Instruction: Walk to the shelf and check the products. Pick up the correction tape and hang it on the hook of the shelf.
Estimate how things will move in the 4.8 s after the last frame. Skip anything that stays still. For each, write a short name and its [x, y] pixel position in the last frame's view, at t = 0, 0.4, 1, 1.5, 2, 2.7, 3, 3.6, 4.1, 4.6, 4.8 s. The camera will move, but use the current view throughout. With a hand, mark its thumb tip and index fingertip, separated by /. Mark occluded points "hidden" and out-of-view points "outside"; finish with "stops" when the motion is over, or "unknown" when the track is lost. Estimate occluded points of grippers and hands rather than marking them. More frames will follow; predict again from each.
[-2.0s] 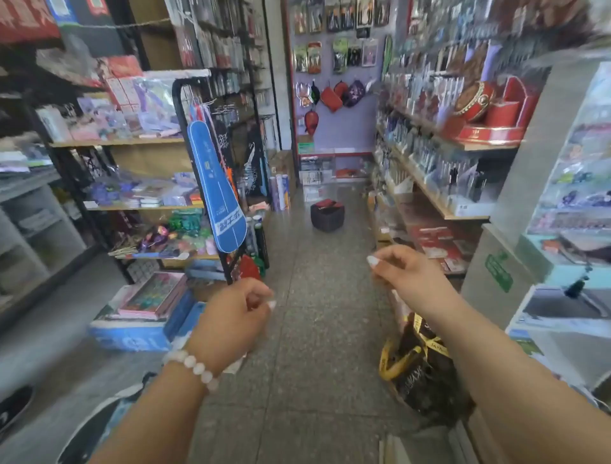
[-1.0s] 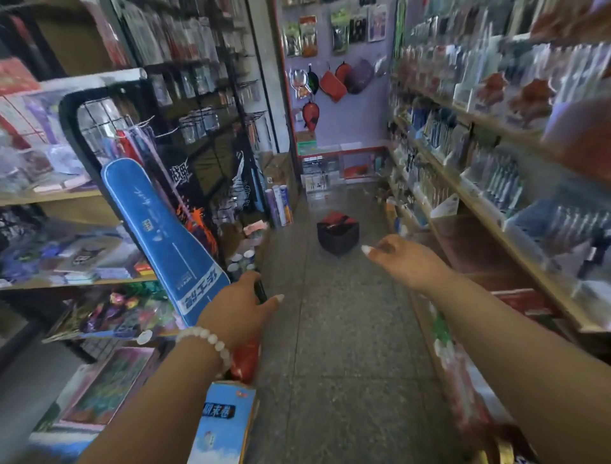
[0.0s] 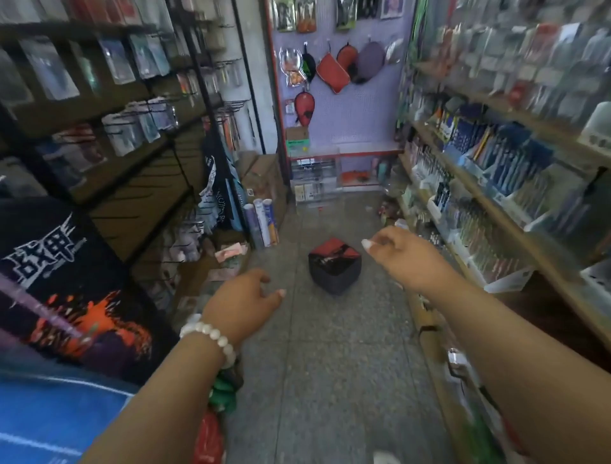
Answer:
left hand: [285, 286]/[269, 275] [301, 210]/[290, 209] [279, 175]/[272, 175] [246, 156]/[241, 157] [226, 146]/[219, 149] [205, 159]/[200, 162] [200, 163]/[197, 167] [217, 187]/[212, 193] [225, 220]/[220, 225] [232, 250]/[229, 254] [233, 258]/[230, 260]
right hand: [362, 237]/[372, 242] [356, 170]/[362, 179] [313, 147]/[319, 154] [273, 134]/[278, 138] [240, 125]/[245, 131] [207, 140]/[213, 145] [201, 145]/[206, 148] [215, 169]/[216, 171] [224, 206]/[226, 207] [232, 239]/[233, 240] [232, 246]/[234, 246]

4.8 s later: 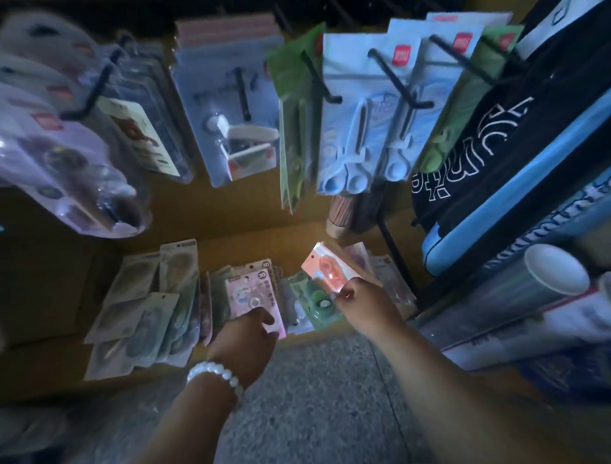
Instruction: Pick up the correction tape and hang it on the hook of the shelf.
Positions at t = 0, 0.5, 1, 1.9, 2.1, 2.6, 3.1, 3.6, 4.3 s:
small white pack of blue correction tape: hidden hidden hidden hidden hidden hidden [381, 264] [377, 236] [449, 305]
small white pack of pink correction tape: [391, 277] [391, 277] [387, 269] [370, 234] [351, 241] [335, 247] [338, 253] [330, 258] [385, 301]
small white pack of pink correction tape: hidden hidden hidden hidden hidden [308, 244] [312, 250] [305, 255] [334, 275]
left hand: [276, 327]/[272, 319] [321, 304]/[320, 302] [347, 287]/[350, 291] [341, 257]/[332, 252] [345, 254]/[345, 256] [334, 264]/[332, 260] [338, 271]/[335, 267] [331, 275]/[327, 274] [370, 314]/[362, 306]
right hand: [333, 292]/[340, 294] [383, 263]/[391, 266] [392, 268]/[398, 265] [368, 226]/[370, 226] [345, 234]/[341, 233] [376, 239]/[378, 247] [382, 267]/[384, 274] [382, 235]/[381, 236] [421, 249]/[419, 258]

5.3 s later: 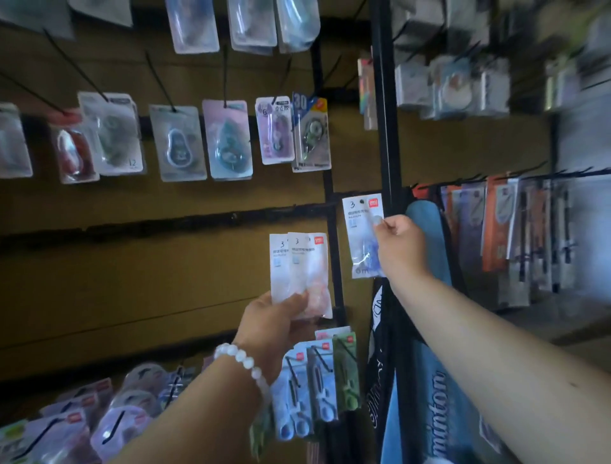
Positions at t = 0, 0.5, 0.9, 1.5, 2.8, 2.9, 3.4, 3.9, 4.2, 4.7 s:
small white pack of blue correction tape: [366, 236] [357, 225] [346, 227] [335, 235] [335, 235] hidden hidden hidden hidden hidden
small white pack of pink correction tape: [310, 276] [305, 277] [309, 278] [323, 273] [344, 228] [340, 230] [334, 230] [334, 230] [334, 230] hidden
small white pack of pink correction tape: [282, 273] [279, 277] [282, 278] [293, 271] [294, 288] [295, 287] [304, 283] [348, 241] [354, 226] [344, 231]
left hand: [306, 295]/[309, 294] [303, 294]/[302, 296] [306, 296]/[306, 297] [316, 292]/[319, 292] [308, 295]/[302, 303] [309, 293]/[303, 302] [312, 293]/[316, 295] [316, 298]/[319, 307] [308, 305]/[308, 316] [303, 312]/[303, 322]
right hand: [379, 217]/[375, 227] [372, 207]/[367, 220] [362, 210]/[360, 220] [311, 267]/[311, 274] [344, 218]/[350, 223] [338, 219]/[345, 226] [299, 258]/[302, 270] [350, 228]/[344, 236] [354, 210]/[351, 224] [345, 218]/[347, 230]

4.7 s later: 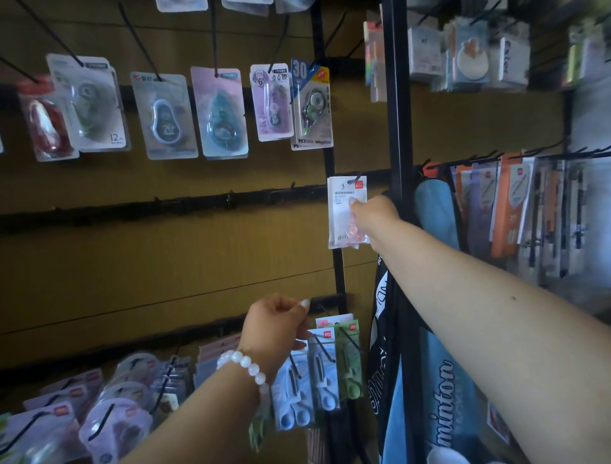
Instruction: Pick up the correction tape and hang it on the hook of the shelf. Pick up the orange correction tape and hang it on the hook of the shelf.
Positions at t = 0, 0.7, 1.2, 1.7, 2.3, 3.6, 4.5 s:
small white pack of pink correction tape: [348, 212] [335, 212] [338, 208] stops
left hand: [304, 300]/[304, 311] [294, 305]/[292, 319] [292, 418]/[288, 433] outside outside outside outside
right hand: [350, 198]/[352, 211] [341, 217]/[346, 245] [310, 381]/[320, 404] outside outside outside outside

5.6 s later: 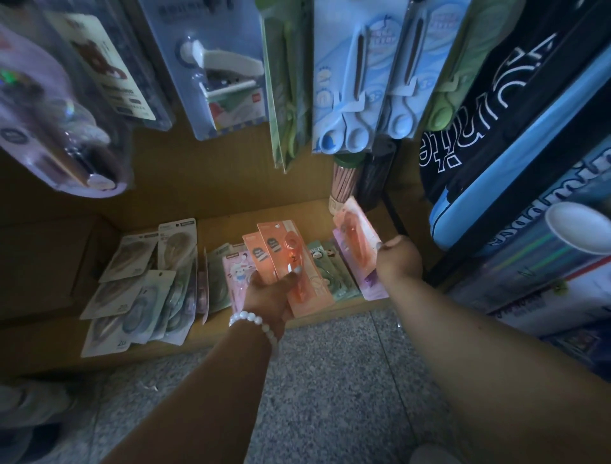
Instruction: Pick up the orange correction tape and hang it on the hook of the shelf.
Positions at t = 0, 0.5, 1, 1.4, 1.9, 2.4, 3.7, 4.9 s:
orange correction tape pack: [261, 261] [222, 274] [111, 333] hidden hidden hidden hidden hidden
orange correction tape pack: [294, 267] [263, 297] hidden hidden hidden hidden hidden hidden
orange correction tape pack: [358, 236] [316, 232] [257, 271] [321, 125] hidden hidden hidden hidden
left hand: [301, 270]/[288, 265] [285, 270]/[267, 267] [254, 302]/[246, 294] [256, 146]/[203, 113] unknown
right hand: [383, 243]/[386, 248] [354, 255]/[351, 251] [337, 304]/[333, 306] unknown

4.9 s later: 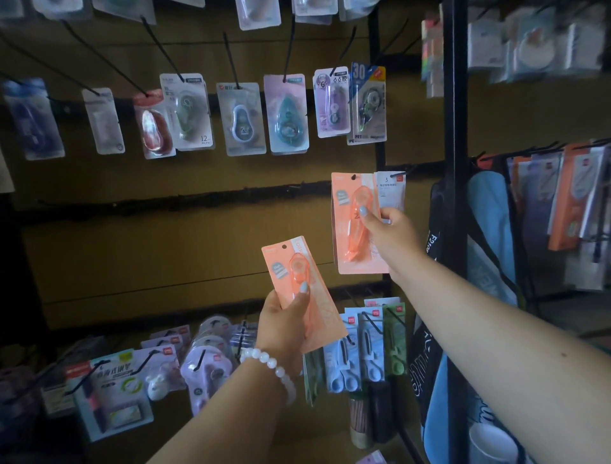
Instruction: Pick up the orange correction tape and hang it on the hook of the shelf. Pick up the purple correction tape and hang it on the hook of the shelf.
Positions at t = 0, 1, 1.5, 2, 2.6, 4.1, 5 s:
orange correction tape pack: [304, 294] [310, 289] [360, 236] [358, 221] [346, 221] hidden hidden
orange correction tape pack: [360, 223] [336, 220] [336, 220] [336, 220] hidden hidden hidden
purple correction tape pack: [373, 459] [373, 459] [373, 459] [373, 459] [373, 459] outside outside
left hand: [305, 281]/[306, 283] [295, 285]/[314, 286] [301, 284]/[318, 292] [296, 295]/[312, 303] [294, 308]/[308, 315] outside outside
right hand: [362, 205]/[366, 212] [315, 264]/[329, 251] [360, 220]/[372, 203] [358, 203]/[368, 195] [347, 210]/[354, 212] outside outside

